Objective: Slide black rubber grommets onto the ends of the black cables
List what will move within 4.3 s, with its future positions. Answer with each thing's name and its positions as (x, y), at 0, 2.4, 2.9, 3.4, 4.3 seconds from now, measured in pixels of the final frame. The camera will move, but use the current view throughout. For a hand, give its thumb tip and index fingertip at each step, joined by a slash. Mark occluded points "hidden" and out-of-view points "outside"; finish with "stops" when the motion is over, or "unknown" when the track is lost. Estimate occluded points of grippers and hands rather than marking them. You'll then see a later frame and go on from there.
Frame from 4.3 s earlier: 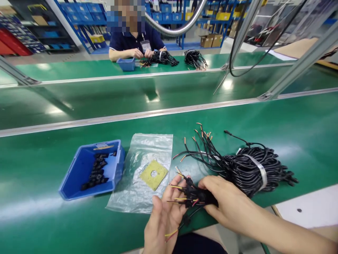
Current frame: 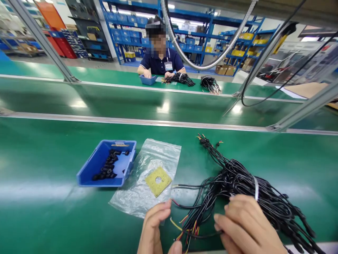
black rubber grommet: hidden (162, 186) hidden hidden (193, 222)
left hand: (175, 234)/(168, 213) (165, 189)/(169, 182) (162, 181)/(172, 178) unknown

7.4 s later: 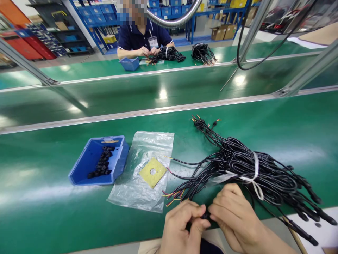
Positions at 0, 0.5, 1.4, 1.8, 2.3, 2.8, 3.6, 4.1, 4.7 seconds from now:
black rubber grommet: hidden hidden hidden hidden hidden (104, 172) (108, 170) (144, 186) (192, 209)
left hand: (205, 219)/(206, 221) (204, 216)/(204, 220) (196, 224)/(195, 199) outside (97, 171)/(109, 167) (102, 173)/(110, 173) (111, 171)/(116, 169) (158, 173)/(167, 168) (197, 216)/(192, 207)
right hand: (218, 210)/(211, 218) (217, 210)/(207, 212) (222, 213)/(213, 218) (202, 198)/(192, 193) unknown

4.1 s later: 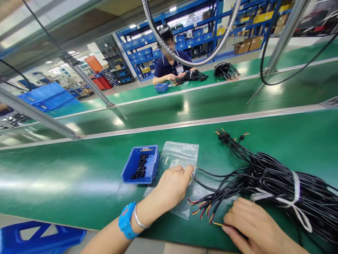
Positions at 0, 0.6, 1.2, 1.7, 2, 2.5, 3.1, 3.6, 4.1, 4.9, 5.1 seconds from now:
black rubber grommet: (175, 186) (220, 216) (217, 211) (219, 214) (220, 214) (222, 215) (222, 214) (228, 216) (231, 218) (232, 217) (234, 219)
left hand: (185, 178)/(193, 175) (225, 223)/(219, 216) (221, 214)/(216, 207) (221, 216)/(217, 210) (223, 217)/(218, 211) (226, 219)/(220, 213) (229, 218)/(222, 209) (226, 220)/(231, 212) (229, 219)/(232, 217) (230, 219)/(233, 218) (231, 219)/(234, 220)
right hand: (230, 220)/(226, 227) (238, 216)/(231, 217) (235, 213)/(229, 215) (234, 214)/(229, 219) (233, 210)/(229, 216) (236, 216)/(233, 223) (249, 219)/(239, 216) (245, 217)/(236, 217) (245, 218)/(239, 224) stops

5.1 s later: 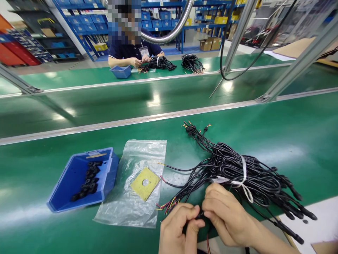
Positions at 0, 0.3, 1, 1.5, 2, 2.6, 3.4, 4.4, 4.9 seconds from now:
black rubber grommet: (200, 214) (200, 215) (199, 212) (201, 213) (204, 217) (203, 215) (205, 214) (203, 211) (212, 221)
left hand: (197, 216)/(200, 216) (197, 215)/(201, 217) (197, 214)/(199, 217) (203, 218)/(204, 211) (189, 231)/(194, 207) (193, 214)/(198, 217) (198, 216)/(204, 215) (193, 216)/(199, 221) (197, 236)/(203, 219)
right hand: (208, 210)/(204, 217) (207, 212)/(205, 222) (204, 208)/(201, 215) (208, 208)/(202, 220) (213, 209)/(204, 216) (215, 215)/(212, 224) (213, 208)/(212, 217) (212, 206)/(208, 214) (222, 212)/(213, 221)

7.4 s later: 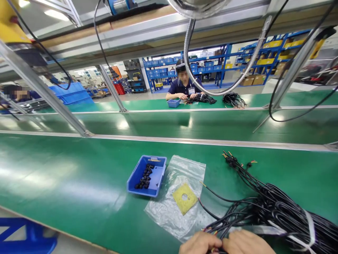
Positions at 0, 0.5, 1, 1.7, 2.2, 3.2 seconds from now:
black rubber grommet: hidden hidden hidden (185, 213) (191, 202) (210, 228)

